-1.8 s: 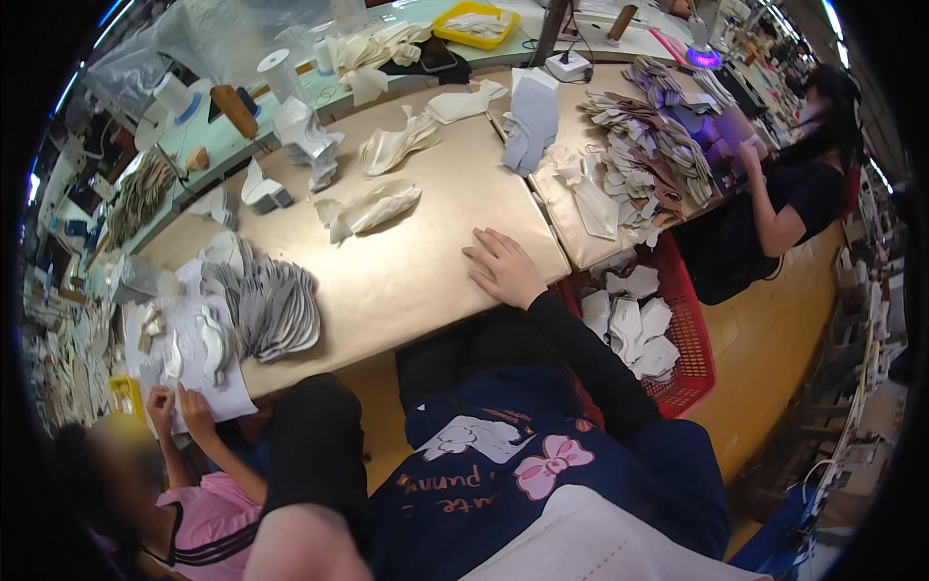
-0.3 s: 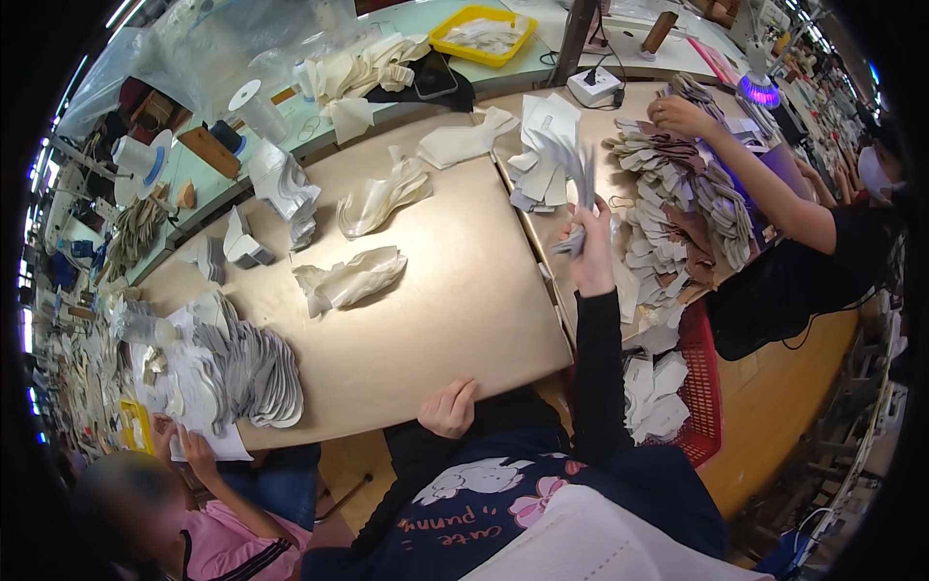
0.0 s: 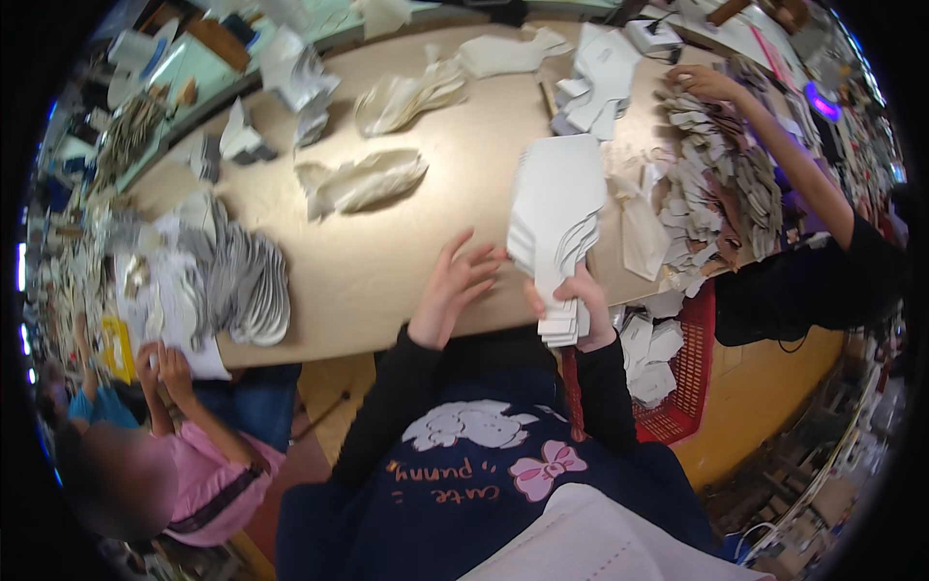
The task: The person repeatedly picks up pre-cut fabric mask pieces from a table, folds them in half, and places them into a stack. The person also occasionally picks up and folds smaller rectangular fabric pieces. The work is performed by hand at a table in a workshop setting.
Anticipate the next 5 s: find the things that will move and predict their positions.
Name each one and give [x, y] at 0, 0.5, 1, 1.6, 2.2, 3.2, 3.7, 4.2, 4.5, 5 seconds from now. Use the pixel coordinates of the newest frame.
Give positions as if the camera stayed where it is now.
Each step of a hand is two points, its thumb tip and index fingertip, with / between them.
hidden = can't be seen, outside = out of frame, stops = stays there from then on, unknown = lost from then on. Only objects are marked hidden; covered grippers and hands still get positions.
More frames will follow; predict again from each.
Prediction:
stack of grey fabric pieces: [557, 218] [514, 258] [483, 259] [452, 235] [482, 255] [518, 249] [518, 249] [518, 249] [497, 251] [501, 202]
thin white backing piece: hidden hidden hidden hidden hidden [639, 219] [632, 232] [625, 230] stops
left hand: [465, 265]/[475, 242] [491, 278]/[438, 207] [485, 267]/[467, 215] [497, 268]/[490, 242] [472, 281]/[466, 232] [271, 580]/outside [342, 535]/[333, 535] [396, 532]/[385, 507] [487, 289]/[491, 245] [484, 242]/[506, 210]
right hand: [558, 290]/[526, 245] [537, 287]/[542, 253] [504, 282]/[506, 227] [492, 303]/[483, 249] [492, 288]/[515, 224] [629, 253]/[639, 233] [637, 254]/[653, 244] [644, 247]/[650, 238] [642, 252]/[648, 240] [631, 240]/[644, 232]

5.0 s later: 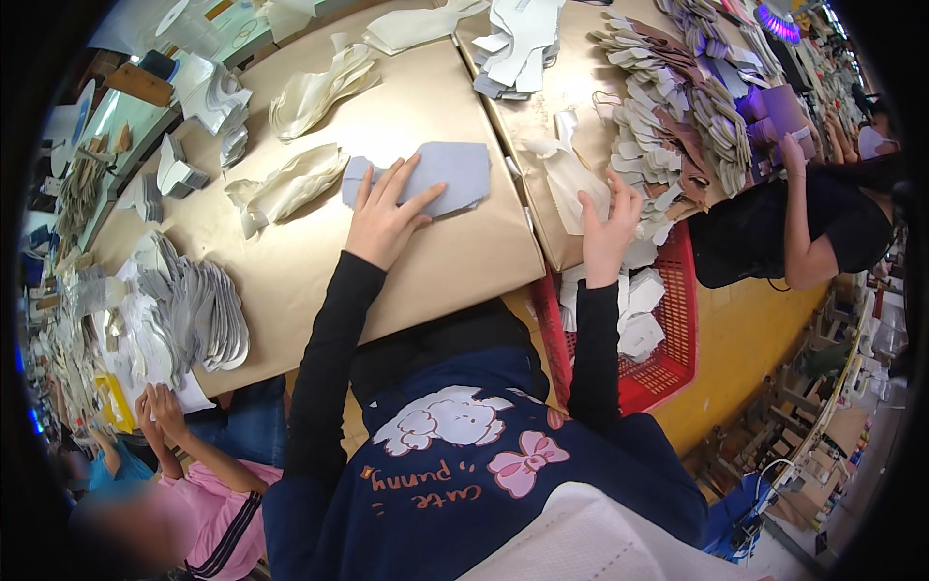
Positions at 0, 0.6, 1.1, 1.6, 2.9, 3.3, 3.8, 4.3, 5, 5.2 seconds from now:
grey fabric piece: hidden [438, 255] [425, 257] [415, 234] stops
thin white backing piece: [570, 183] [568, 178] [555, 175] [418, 284] [383, 271] [383, 270] [382, 270] [409, 270] [438, 265] [439, 264]
left hand: [423, 223]/[439, 185] [407, 289]/[411, 263] [425, 311]/[417, 276] [411, 295]/[408, 265] [365, 287]/[353, 268] [363, 285]/[353, 267] [364, 281]/[365, 272] [366, 281]/[366, 271] [369, 286]/[375, 270] [381, 293]/[391, 271]
right hand: [582, 194]/[595, 183] [590, 184]/[592, 163] [569, 174]/[560, 158] [443, 281]/[429, 263] [376, 270]/[392, 276] [378, 269]/[395, 276] [375, 266]/[390, 276] [412, 285]/[409, 262] [475, 253]/[468, 229] [476, 252]/[468, 228]

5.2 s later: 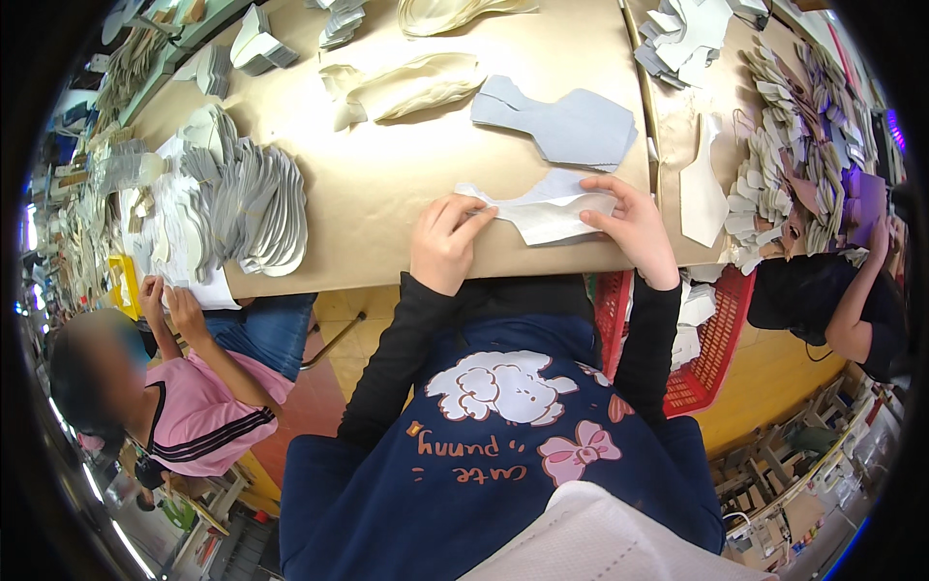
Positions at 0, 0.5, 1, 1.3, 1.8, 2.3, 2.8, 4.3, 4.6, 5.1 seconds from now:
thin white backing piece: [546, 218] [551, 215] [552, 215] [560, 209] [546, 200] [544, 196] [550, 199] [417, 212] stops
grey fabric piece: hidden hidden hidden hidden hidden hidden hidden hidden [587, 187] [598, 241]
left hand: [472, 229]/[492, 210] [512, 234]/[523, 209] [524, 233]/[524, 204] [535, 229]/[541, 191] [567, 229]/[573, 188] [579, 250]/[584, 198] [570, 277]/[591, 231] [553, 164]/[574, 125] [538, 205]/[569, 182] [580, 256]/[596, 234]
right hand: [585, 219]/[582, 191] [585, 213]/[584, 187] [585, 211]/[592, 180] [595, 215]/[606, 191] [599, 224]/[600, 207] [592, 227]/[593, 192] [595, 226]/[592, 189] [698, 217]/[719, 205] [702, 219]/[706, 218] [696, 211]/[694, 207]

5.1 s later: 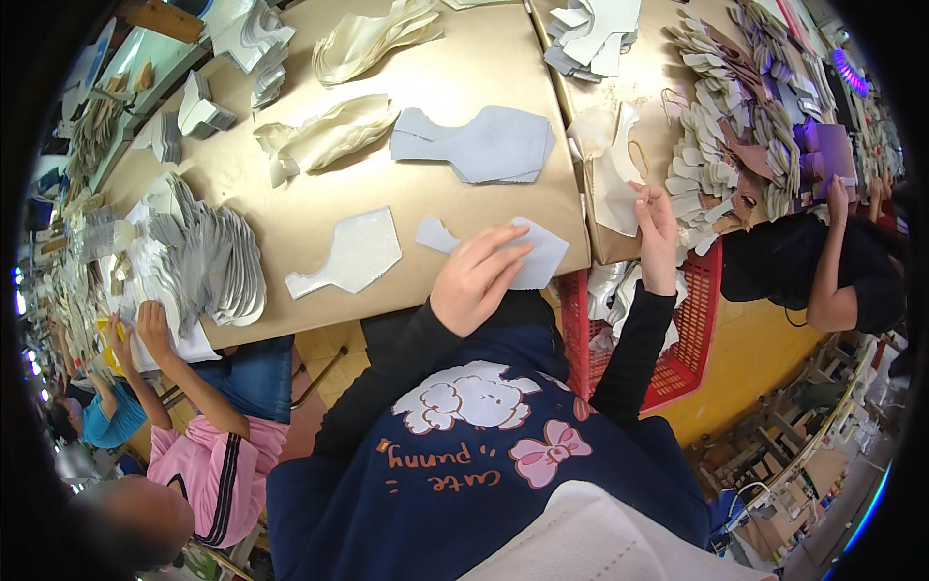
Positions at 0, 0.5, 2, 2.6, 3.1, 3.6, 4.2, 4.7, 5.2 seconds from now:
grey fabric piece: [525, 253] [483, 254] stops
thin white backing piece: [610, 177] [597, 248] [531, 275] [432, 266] [502, 288] [498, 243] [450, 236] stops
stack of cream backing pieces: [613, 196] [609, 184] [569, 198] [581, 198] [622, 201] stops
left hand: [516, 268]/[527, 245] [552, 269]/[609, 250] [499, 321]/[510, 310] [389, 274]/[394, 284] [485, 288]/[492, 290] [430, 279]/[433, 261] [425, 274]/[432, 247] [426, 273]/[434, 249] [425, 267]/[429, 235]
right hand: [636, 201]/[634, 197] [617, 254]/[606, 255] [590, 213]/[587, 199] [582, 220]/[612, 200] [521, 271]/[522, 240] [502, 249]/[500, 255] [451, 235]/[458, 255] stops

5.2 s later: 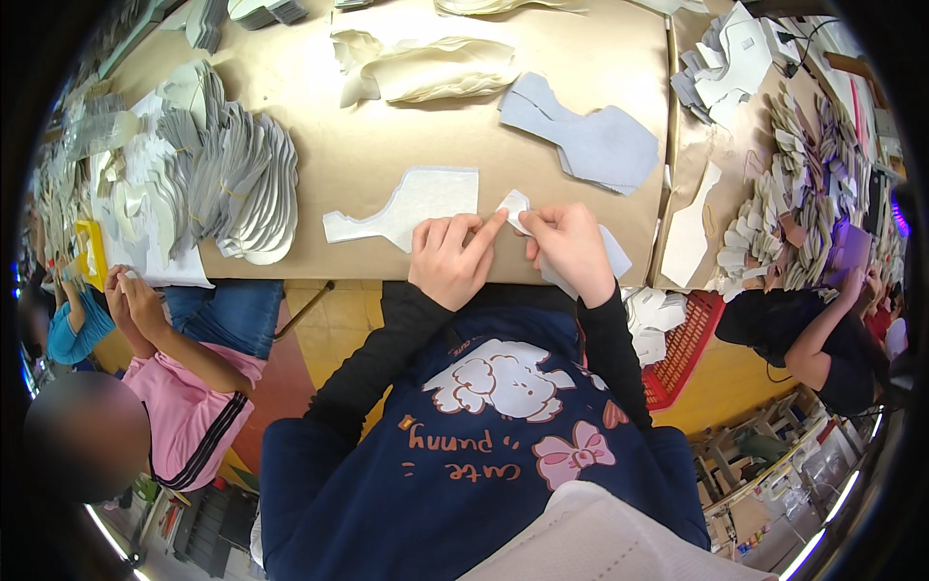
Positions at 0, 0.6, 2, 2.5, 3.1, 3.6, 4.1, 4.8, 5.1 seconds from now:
thin white backing piece: [518, 212] [546, 255] [562, 253] [565, 258] [572, 257] [577, 255] [573, 230] stops
left hand: [483, 239]/[501, 209] [495, 228]/[512, 196] [504, 255]/[533, 236] [496, 253]/[524, 233] [535, 259]/[558, 242] [549, 259]/[576, 227] [528, 239]/[543, 208] [523, 236]/[536, 209] [522, 235]/[536, 227]
right hand: [524, 216]/[522, 238] [545, 258]/[549, 242] [587, 264]/[594, 235] [598, 270]/[601, 248] [593, 257]/[600, 235] [595, 279]/[608, 250] [604, 252]/[602, 232] [604, 239]/[605, 222] [603, 234]/[604, 216]

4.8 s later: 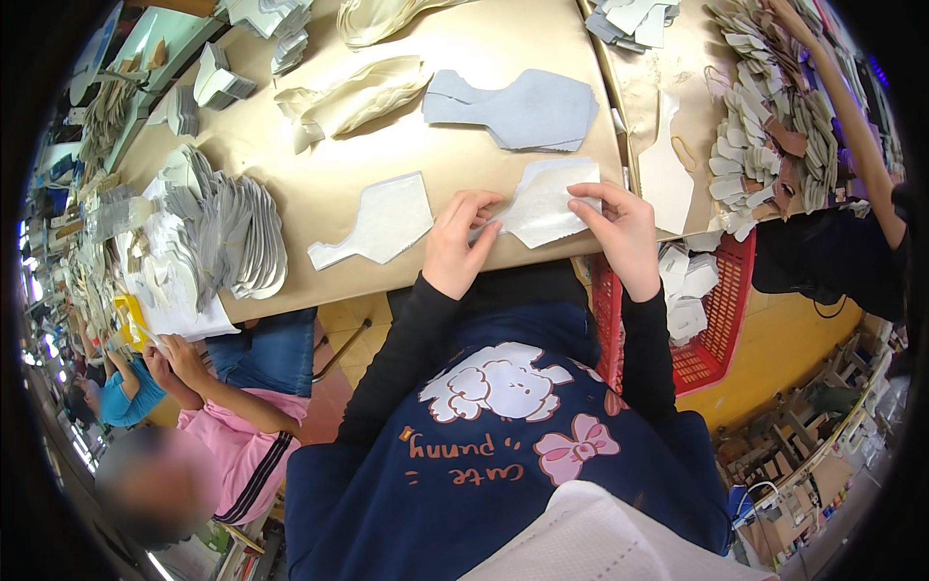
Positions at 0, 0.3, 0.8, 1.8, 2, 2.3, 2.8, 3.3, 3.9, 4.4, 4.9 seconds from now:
thin white backing piece: [540, 208] [542, 204] [543, 204] [554, 182] [558, 186] [557, 187] [549, 192] [539, 198] [389, 233] [346, 175] [342, 182]
left hand: [494, 226]/[497, 195] [492, 225]/[504, 213] [504, 222]/[515, 206] [560, 217]/[565, 179] [566, 220]/[570, 176] [564, 218]/[574, 174] [567, 220]/[550, 163] [540, 268]/[559, 217] [421, 281]/[418, 266] [370, 226]/[369, 193] [548, 175]/[568, 146]
right hand: [574, 206]/[570, 189] [573, 201]/[570, 184] [569, 205]/[567, 184] [586, 201]/[585, 185] [589, 208]/[589, 192] [592, 233]/[591, 208] [575, 200]/[575, 159] [571, 213]/[570, 172] [657, 195]/[685, 173] [659, 199]/[696, 168] [662, 196]/[682, 183]

